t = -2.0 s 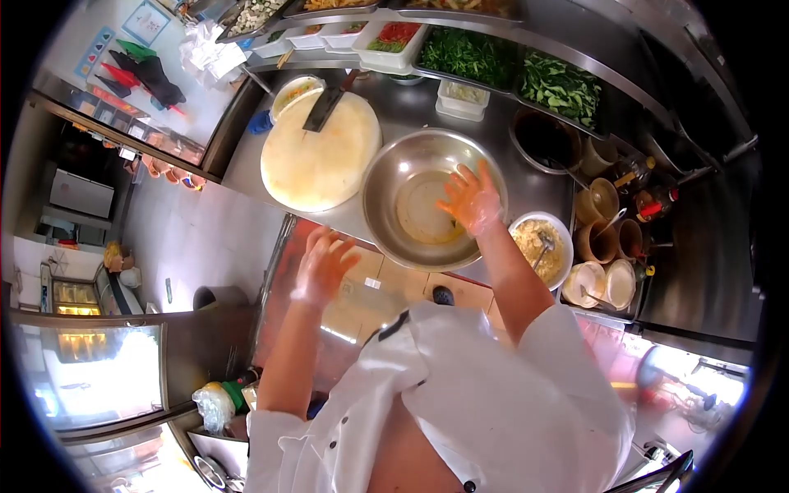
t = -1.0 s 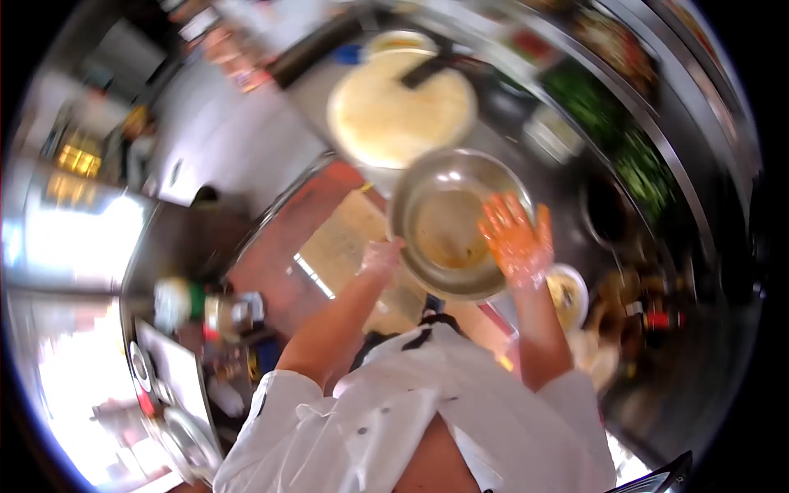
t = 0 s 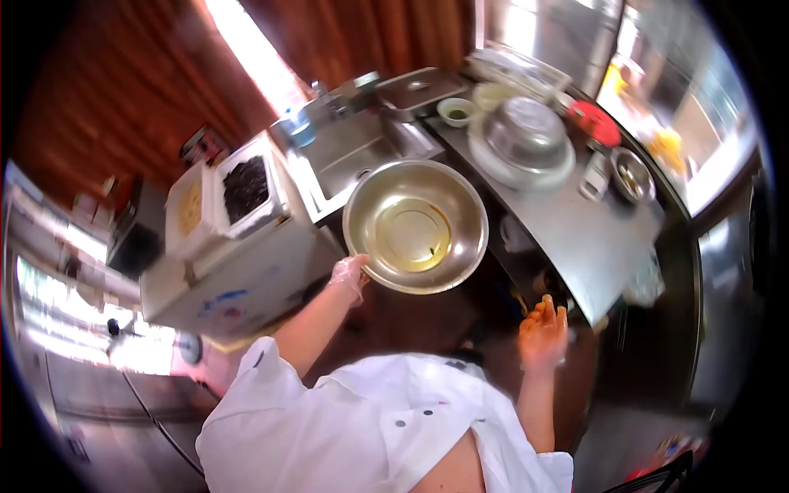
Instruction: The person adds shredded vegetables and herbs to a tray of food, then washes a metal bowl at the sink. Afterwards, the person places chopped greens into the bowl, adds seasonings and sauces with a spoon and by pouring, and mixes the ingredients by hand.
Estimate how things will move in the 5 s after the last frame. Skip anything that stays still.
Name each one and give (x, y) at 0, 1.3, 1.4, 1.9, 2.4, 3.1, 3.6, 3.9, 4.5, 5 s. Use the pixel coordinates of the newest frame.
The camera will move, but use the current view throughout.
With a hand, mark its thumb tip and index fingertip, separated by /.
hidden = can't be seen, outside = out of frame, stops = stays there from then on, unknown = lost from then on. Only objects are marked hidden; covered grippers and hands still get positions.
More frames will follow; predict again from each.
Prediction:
large steel mixing bowl: (415, 227) (365, 167) stops
left hand: (368, 256)/(367, 257) (350, 175)/(347, 182) (349, 149)/(338, 148) (359, 128)/(352, 128) (305, 107)/(307, 100) (344, 132)/(350, 131) (333, 132)/(344, 130) (338, 130)/(349, 128) (327, 125)/(337, 124) (338, 171)/(331, 178)
right hand: (564, 308)/(549, 297) (409, 94)/(401, 99) (407, 92)/(399, 96) (418, 92)/(410, 96) (387, 94)/(378, 100) (355, 118)/(347, 123) (343, 136)/(339, 139) (332, 132)/(338, 141) (352, 118)/(341, 125) (373, 142)/(376, 150)

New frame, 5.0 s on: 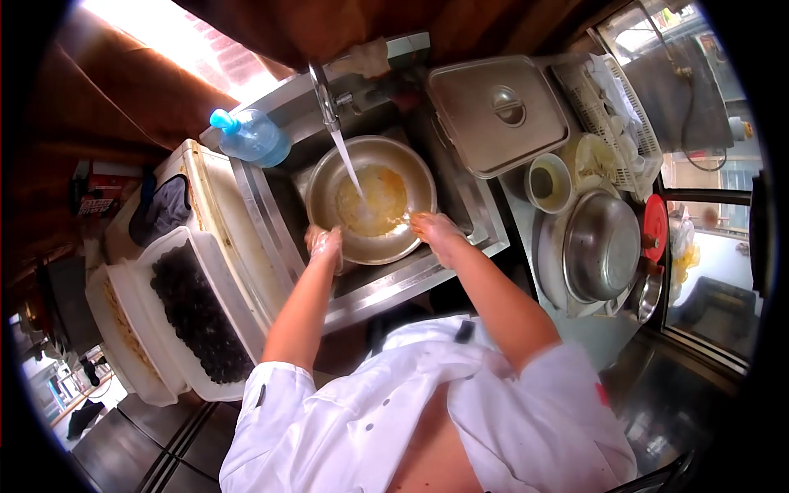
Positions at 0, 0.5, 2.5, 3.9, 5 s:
large steel mixing bowl: (371, 200) (367, 195) (308, 221) (365, 272) (359, 283)
chrome faucet lever: (344, 100) (344, 100) (331, 86) (404, 156) hidden
left hand: (334, 227)/(320, 228) (326, 233)/(336, 240) (320, 277)/(318, 285) (380, 359)/(388, 365) (372, 342)/(369, 349)
right hand: (412, 217)/(409, 219) (431, 209)/(426, 211) (329, 93)/(325, 98) (416, 248)/(410, 236) (388, 237)/(385, 234)

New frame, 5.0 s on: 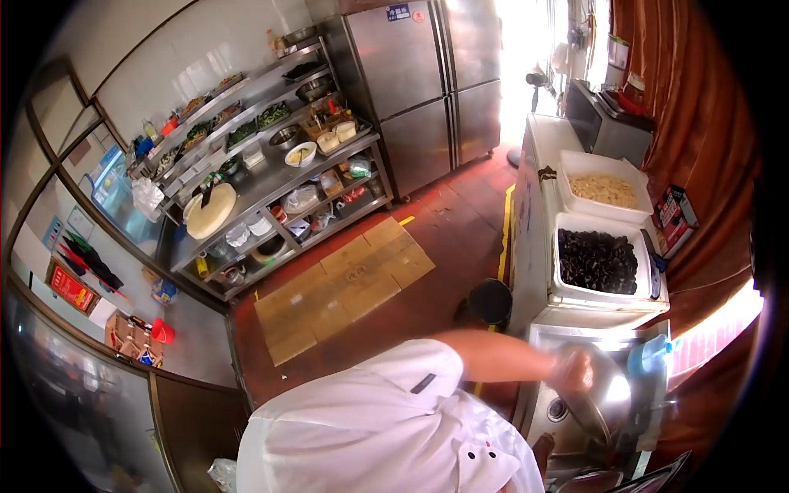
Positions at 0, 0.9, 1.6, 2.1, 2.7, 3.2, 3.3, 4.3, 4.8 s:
large steel mixing bowl: (594, 393) (590, 407) (540, 251) (342, 239) (256, 193) (262, 179) stops
rectangular metal tray: (242, 133) (242, 133) (242, 133) (242, 133) (242, 133) (242, 133) (242, 133) (236, 162) (236, 157)
chopped dark leafy greens: (242, 132) (242, 132) (242, 132) (242, 132) (242, 132) (242, 132) (242, 132) (238, 173) (237, 170)
left hand: (578, 386)/(575, 382) (581, 404)/(578, 400) (456, 248)/(462, 247) (297, 250)/(300, 255) (233, 197)/(235, 203) (235, 188)/(237, 192) (233, 184)/(234, 187) (224, 180)/(222, 184) (218, 152)/(215, 154)
right hand: (550, 415)/(549, 414) (547, 427)/(547, 425) (567, 409)/(566, 412) (447, 242)/(449, 247) (255, 188)/(253, 186) (271, 135)/(266, 139) (271, 134)/(267, 138) (302, 129)/(297, 132) (312, 125)/(306, 128)

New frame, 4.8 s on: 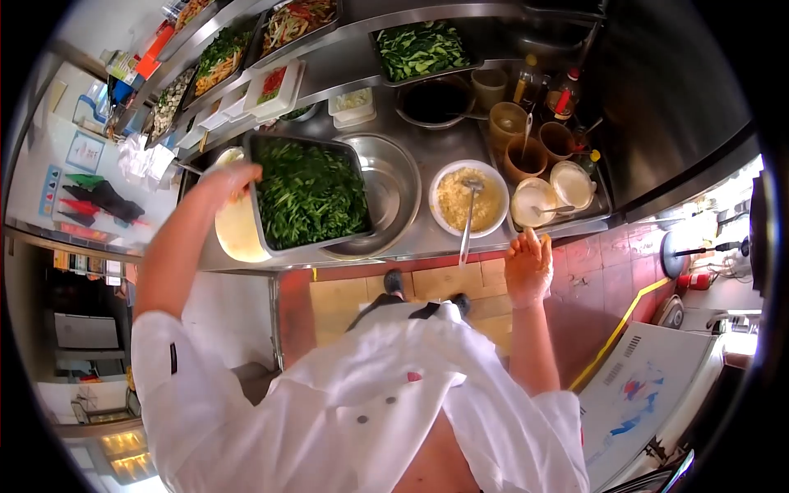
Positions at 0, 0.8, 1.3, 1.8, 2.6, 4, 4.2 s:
rectangular metal tray: (309, 194) (311, 160) (303, 157) (257, 205) stops
chopped dark leafy greens: (311, 197) (370, 201) stops
left hand: (257, 178)/(250, 184) (288, 140)/(281, 141) (253, 174)/(245, 168) (224, 241)/(225, 247) (316, 203)/(315, 196) (338, 166)/(342, 163) (339, 163)/(343, 160)
right hand: (549, 239)/(532, 234) (585, 274)/(572, 265) (515, 234)/(496, 228) (418, 222)/(403, 224) (480, 237)/(471, 238) (493, 207)/(480, 207) (487, 230)/(476, 228)

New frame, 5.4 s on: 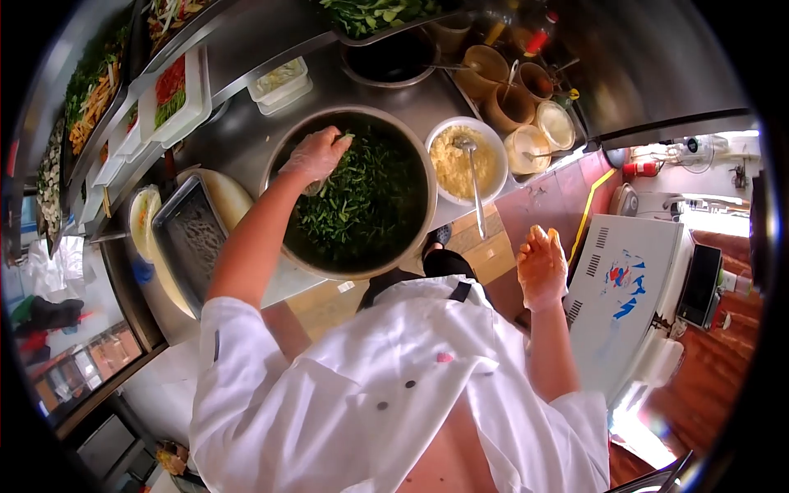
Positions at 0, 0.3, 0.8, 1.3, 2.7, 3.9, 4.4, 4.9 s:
small seasoning spoon: (545, 154) (545, 154) (545, 154) (545, 154) (559, 150) (528, 148) (385, 167) (318, 150)
left hand: (350, 140)/(337, 137) (322, 170)/(334, 151) (334, 184)/(339, 167) (309, 189)/(312, 174) (368, 232)/(376, 212) (308, 207)/(320, 192) (268, 238)/(281, 222) (260, 257)/(274, 243)
right hand: (557, 237)/(547, 234) (541, 217)/(525, 215) (543, 229)/(531, 227) (573, 178)/(568, 180) (576, 144)/(569, 148) (564, 148)/(554, 156) (431, 156)/(429, 158) (356, 136)/(361, 130)

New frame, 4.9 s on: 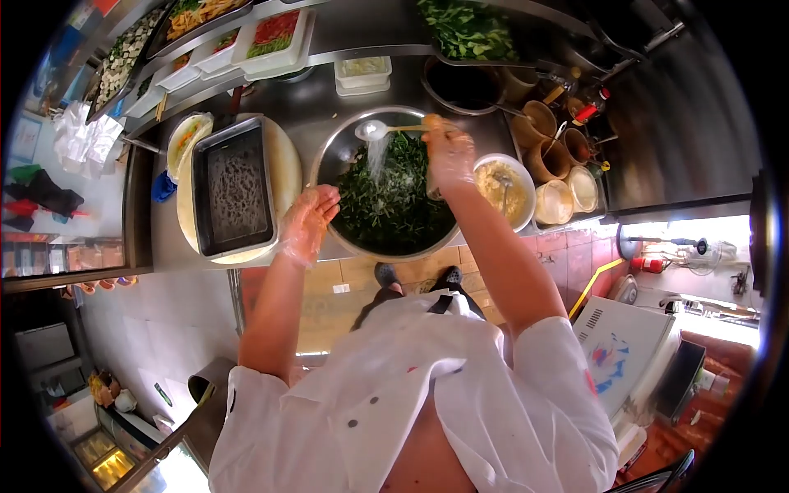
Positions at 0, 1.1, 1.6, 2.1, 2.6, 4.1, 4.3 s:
small seasoning spoon: (393, 128) (600, 190) (589, 201) (578, 182) (443, 164) (560, 207) (560, 207)
left hand: (310, 194)/(325, 189) (412, 201)/(423, 195) (450, 195)/(460, 189) (404, 198)/(411, 190) (358, 216)/(365, 210) (564, 146)/(562, 145) (559, 137)/(557, 134)
right hand: (430, 128)/(434, 126) (611, 198)/(609, 197) (610, 208)/(603, 213) (610, 191)/(599, 195) (480, 168)/(477, 163) (624, 264)/(624, 262) (630, 276)/(630, 273)

